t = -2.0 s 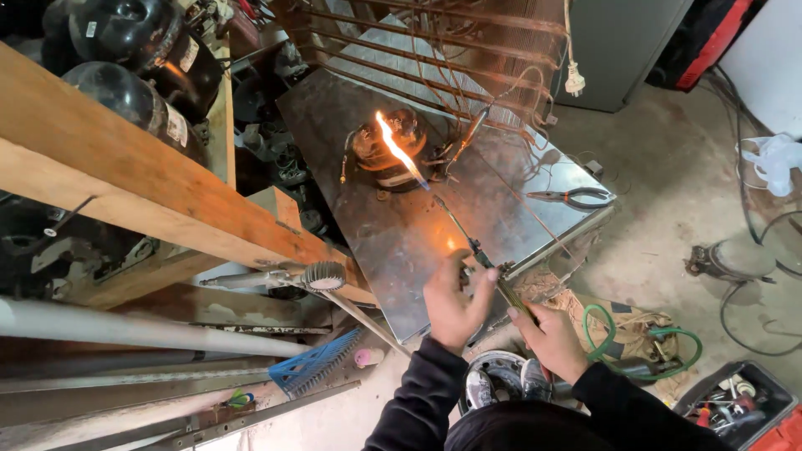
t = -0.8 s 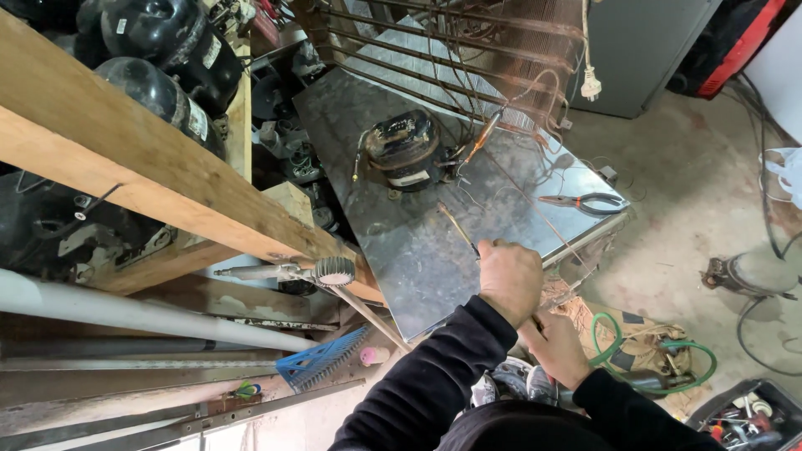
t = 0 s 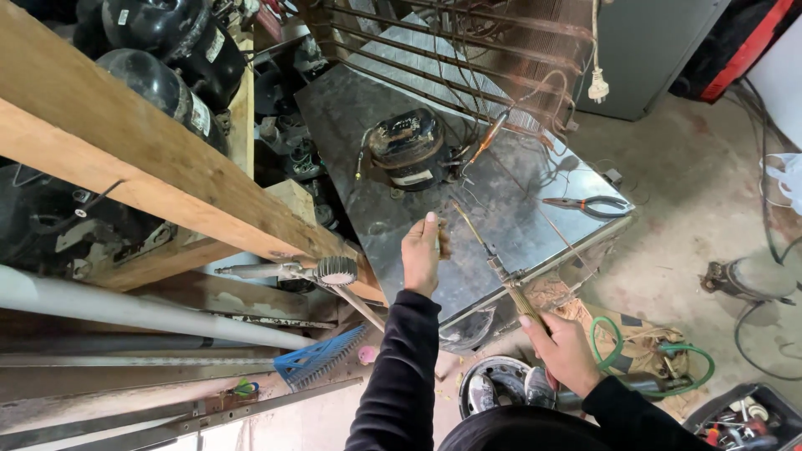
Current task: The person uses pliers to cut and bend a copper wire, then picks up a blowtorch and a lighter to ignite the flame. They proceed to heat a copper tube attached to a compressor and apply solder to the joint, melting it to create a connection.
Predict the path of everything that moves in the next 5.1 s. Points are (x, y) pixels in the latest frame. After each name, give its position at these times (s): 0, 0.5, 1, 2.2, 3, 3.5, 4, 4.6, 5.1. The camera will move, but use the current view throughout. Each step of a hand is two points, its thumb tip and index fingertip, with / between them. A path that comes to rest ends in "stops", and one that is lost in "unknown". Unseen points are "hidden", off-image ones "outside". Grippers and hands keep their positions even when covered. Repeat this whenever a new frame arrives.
brass gas torch: (499, 268) (499, 270) (499, 271) (503, 269) (557, 254) (555, 236) (546, 230) (535, 232) (540, 234)
yellow lighter: (437, 241) (443, 224) (444, 222) hidden (446, 261) stops
thin copper brazing rod: (536, 209) (536, 209) (536, 209) (536, 209) (536, 209) hidden hidden (351, 265) (360, 251)
left hand: (429, 215)/(444, 225) (432, 210)/(445, 222) (433, 209)/(446, 220) (444, 240)/(440, 243) (509, 274)/(510, 256) (558, 282)/(558, 275) (513, 330)/(518, 303) (357, 259)/(357, 254) (379, 248)/(379, 243)
right hand: (524, 320)/(525, 329) (525, 323)/(533, 341) (527, 322)/(536, 341) (529, 319)/(535, 335) (584, 309)/(589, 328) (592, 285)/(593, 304) (578, 268)/(585, 291) (563, 277)/(564, 297) (559, 285)/(560, 307)

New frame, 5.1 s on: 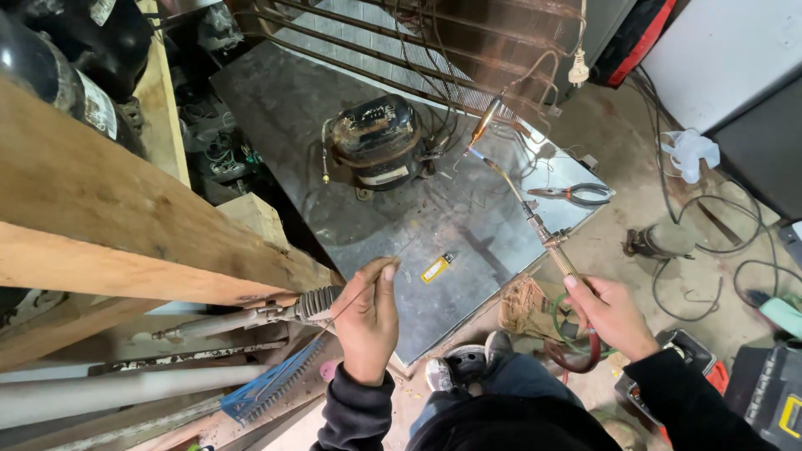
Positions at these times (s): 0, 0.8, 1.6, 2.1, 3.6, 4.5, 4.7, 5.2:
brass gas torch: (540, 229) (531, 232) stops
thin copper brazing rod: (372, 279) (360, 243) stops
left hand: (393, 272)/(391, 266) (371, 234)/(376, 225) (373, 234)/(378, 227) (375, 234)/(380, 227) stops
right hand: (570, 282)/(568, 303) (560, 279)/(556, 295) (555, 279)/(550, 293) (557, 277)/(554, 296) (555, 278)/(549, 292) stops

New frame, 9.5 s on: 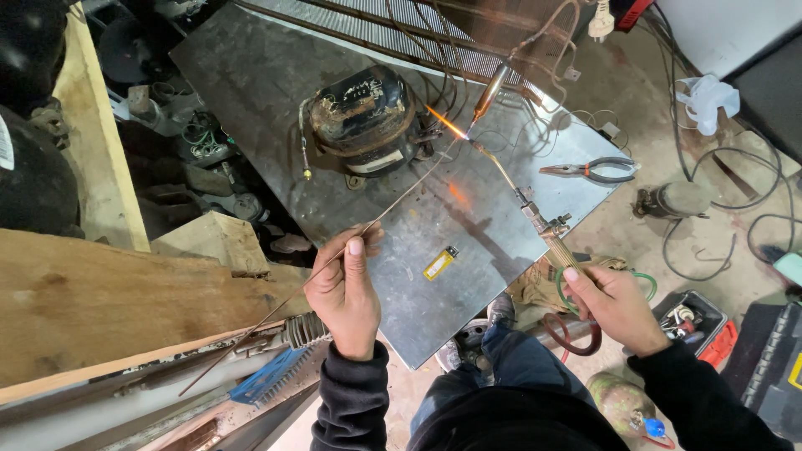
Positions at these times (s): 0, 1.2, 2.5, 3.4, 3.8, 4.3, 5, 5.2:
brass gas torch: (536, 219) (539, 218) (543, 220) (541, 219) (553, 220) (576, 213) (544, 204) (543, 204)
thin copper brazing rod: (343, 249) (348, 248) (352, 254) (355, 250) (353, 257) (348, 270) (357, 283) (363, 281)
left hand: (357, 241)/(362, 230) (361, 242)/(367, 231) (364, 248)/(367, 238) (367, 244)/(370, 232) (363, 252)/(366, 241) (355, 270)/(357, 254) (364, 284)/(364, 269) (370, 280)/(370, 265)
right hand: (571, 274)/(566, 291) (572, 275)/(568, 291) (579, 274)/(575, 296) (578, 273)/(572, 293) (587, 281)/(581, 297) (612, 269)/(603, 289) (579, 247)/(582, 277) (576, 247)/(580, 276)

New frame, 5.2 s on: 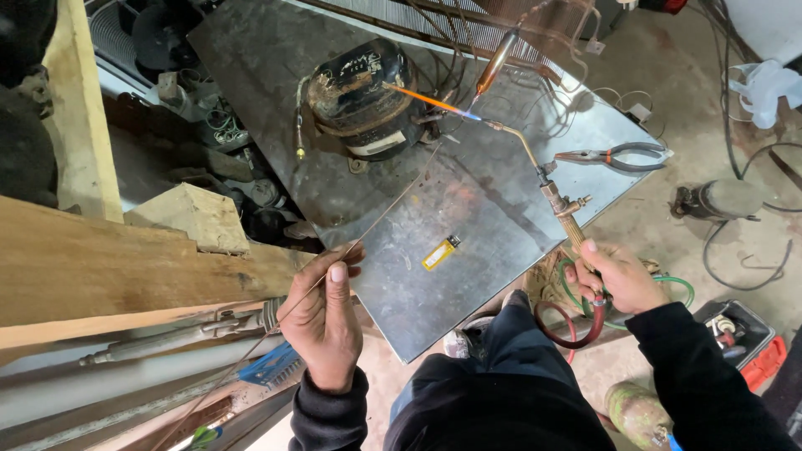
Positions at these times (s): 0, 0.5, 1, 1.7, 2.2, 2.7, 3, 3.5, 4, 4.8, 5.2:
brass gas torch: (553, 195) (552, 192) (548, 191) (545, 193) (545, 193) (548, 193) (586, 196) (638, 225) (634, 238) (573, 188) (565, 183)
thin copper brazing rod: (332, 267) (349, 250) (349, 248) (350, 247) (350, 245) (339, 254) (363, 281) (457, 305) (476, 255) (482, 269) (482, 269)
left hand: (340, 266)/(342, 250) (367, 242)/(371, 228) (365, 237)/(369, 221) (366, 238)/(370, 223) (365, 235)/(368, 220) (352, 247)/(354, 231) (367, 281)/(364, 264) (448, 327)/(461, 299) (475, 296)/(485, 270) (493, 361)/(496, 328) (535, 358)/(527, 327)
right hand: (587, 244)/(591, 276) (584, 240)/(575, 262) (582, 239)/(573, 259) (580, 242)/(570, 261) (580, 241)/(574, 264) (585, 242)/(582, 269) (620, 254)/(623, 292) (676, 297)/(662, 319) (675, 310)/(662, 336) (620, 226)/(621, 254) (610, 210)/(607, 235)

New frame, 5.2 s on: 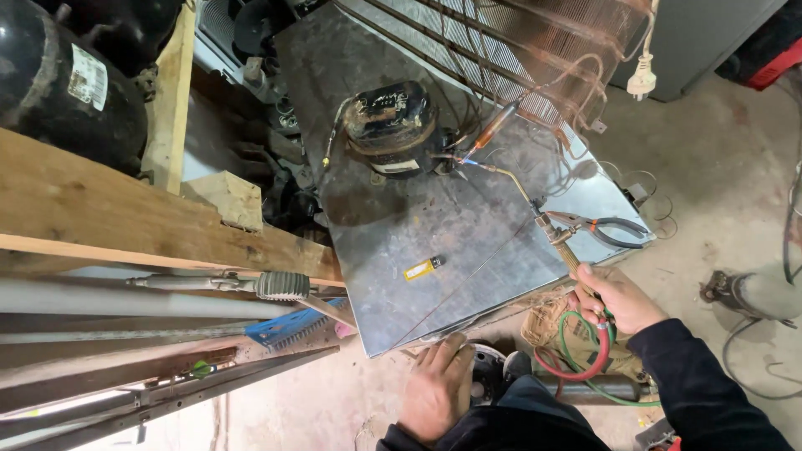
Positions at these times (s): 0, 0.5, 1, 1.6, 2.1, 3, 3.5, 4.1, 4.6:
brass gas torch: (551, 233) (545, 228) (540, 226) (539, 223) (528, 265) (455, 265) (487, 265) (547, 275) (567, 288)
left hand: (468, 374)/(470, 347) (481, 377)/(484, 353) (482, 377)/(483, 354) (480, 376)/(482, 353) (528, 320)/(518, 293) (502, 310)/(495, 296) (514, 322)/(508, 299) (580, 339)/(581, 322) (612, 363)/(611, 339)
right hand: (584, 267)/(579, 290) (580, 264)/(569, 281) (575, 262)/(565, 279) (576, 262)/(565, 277) (560, 317)/(560, 337) (498, 344)/(510, 354) (524, 345)/(531, 329) (578, 349)/(585, 329) (587, 362)/(596, 343)

